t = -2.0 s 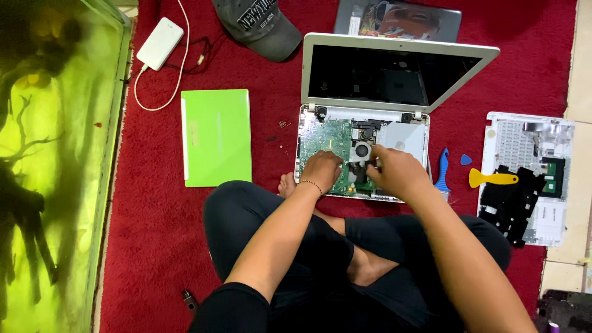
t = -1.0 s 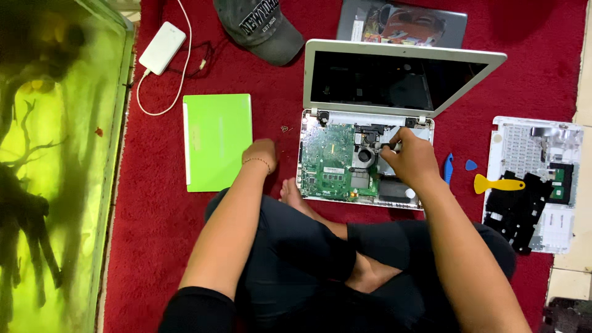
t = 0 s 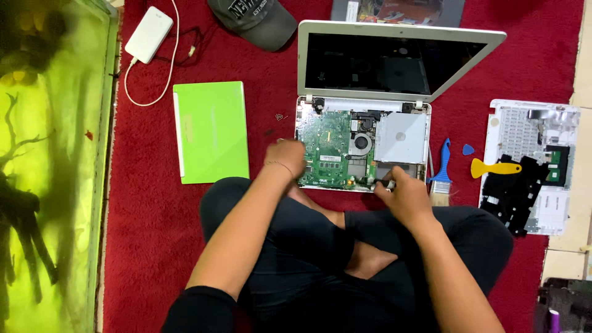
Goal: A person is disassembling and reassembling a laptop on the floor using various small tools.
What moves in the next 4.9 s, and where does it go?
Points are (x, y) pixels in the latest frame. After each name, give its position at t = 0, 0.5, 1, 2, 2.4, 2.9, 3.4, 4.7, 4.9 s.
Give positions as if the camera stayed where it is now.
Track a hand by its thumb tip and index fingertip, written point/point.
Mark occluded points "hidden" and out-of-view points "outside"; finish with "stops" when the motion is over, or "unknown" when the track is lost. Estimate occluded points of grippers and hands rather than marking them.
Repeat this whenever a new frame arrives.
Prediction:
small silver and black screwdriver: (383, 183) (400, 153) (396, 156) (387, 134) (387, 134) (384, 134) (379, 130) (373, 127) (375, 132)
left hand: (299, 159)/(295, 153) (343, 189)/(350, 164) (339, 191)/(348, 167) (333, 191)/(349, 163) (333, 192)/(348, 163) (335, 184)/(349, 164) (339, 175)/(350, 165) (338, 176)/(350, 164) (337, 180)/(350, 164)
right hand: (380, 189)/(388, 184) (401, 159)/(405, 152) (396, 161)/(400, 154) (388, 138)/(392, 132) (390, 137)/(394, 132) (386, 139)/(388, 132) (379, 134)/(383, 128) (376, 133)/(376, 127) (377, 136)/(379, 130)

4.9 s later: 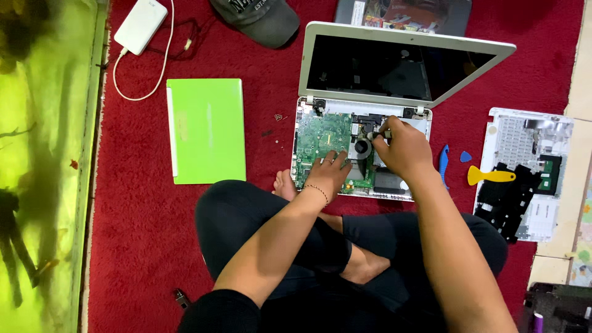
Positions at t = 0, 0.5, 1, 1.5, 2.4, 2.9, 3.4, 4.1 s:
small silver and black screwdriver: (378, 135) (380, 185) (370, 202) (369, 202) (360, 200) hidden hidden hidden
left hand: (336, 182)/(350, 166) (310, 165)/(316, 148) (330, 199)/(331, 194) (333, 195)/(331, 192) stops
right hand: (380, 139)/(382, 134) (376, 190)/(382, 182) (370, 208)/(374, 203) (368, 208)/(372, 204) (358, 205)/(365, 204) (361, 200)/(363, 198) (357, 198)/(356, 187) (362, 200)/(361, 188)

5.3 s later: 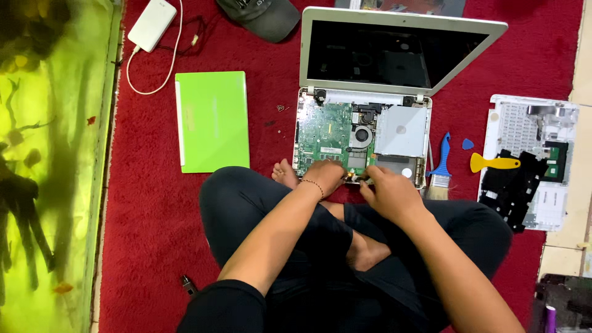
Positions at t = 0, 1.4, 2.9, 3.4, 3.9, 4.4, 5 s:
small silver and black screwdriver: (366, 182) (452, 132) (437, 123) stops
blue-handled paintbrush: (441, 167) (441, 167) (405, 119) (379, 117) (336, 151) (322, 127) (346, 155)
left hand: (341, 181)/(338, 178) (280, 139)/(281, 139) (293, 145)/(294, 123) (292, 140)/(293, 123) (290, 136)/(292, 123) (289, 143)/(293, 123) (301, 127)/(306, 111)
right hand: (363, 185)/(368, 179) (444, 142)/(451, 142) (399, 123)/(400, 120) (375, 119)/(378, 114) (331, 161)/(332, 156) (318, 134)/(320, 129) (348, 167)/(341, 166)

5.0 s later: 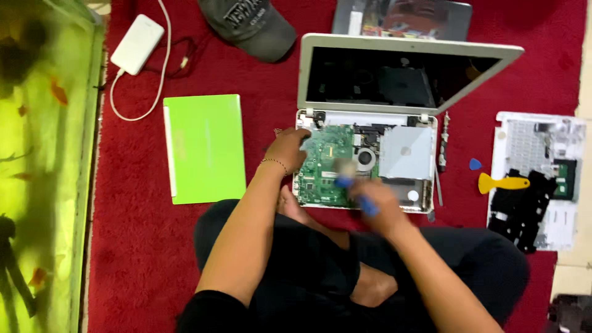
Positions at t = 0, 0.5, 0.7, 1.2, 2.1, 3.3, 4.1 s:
blue-handled paintbrush: (354, 187) (375, 211) (467, 186) (467, 178) stops
metal tweezers: (438, 184) (438, 184) (438, 184) (437, 175) (370, 131) (363, 136) (361, 137)
left hand: (303, 152)/(308, 134) (304, 156)/(309, 141) (307, 158)/(312, 143) (313, 165)/(316, 149) (349, 125)/(353, 120) (349, 130)/(351, 127) (348, 128)/(348, 127)
right hand: (356, 196)/(348, 195) (366, 215)/(367, 211) (451, 188)/(462, 183) (435, 179)/(442, 179) (372, 135)/(372, 131) (370, 143)/(368, 141) (367, 144)/(364, 142)

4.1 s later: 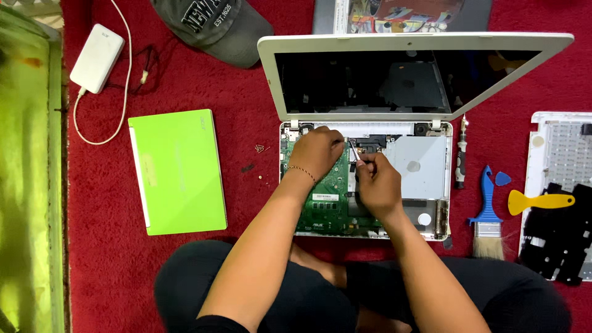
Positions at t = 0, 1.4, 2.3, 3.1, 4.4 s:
metal tweezers: (357, 154) (361, 154) (356, 155) (367, 175) (361, 175)
left hand: (341, 146)/(342, 143) (345, 144)/(346, 140) (345, 146)/(347, 137) (333, 158)/(337, 152) (341, 162)/(342, 163)
right hand: (364, 164)/(362, 161) (366, 164)/(365, 160) (361, 165)/(360, 160) (375, 180)/(371, 173) (371, 181)/(367, 175)

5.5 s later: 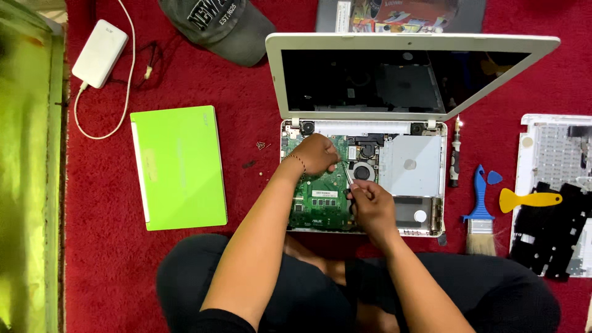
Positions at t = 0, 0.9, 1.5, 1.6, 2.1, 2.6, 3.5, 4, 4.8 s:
left hand: (336, 160)/(335, 169) (337, 159)/(337, 165) (336, 159)/(333, 159) (337, 161)/(334, 161) (337, 160)/(336, 164) (338, 161)/(337, 164) (337, 156)/(334, 157) stops

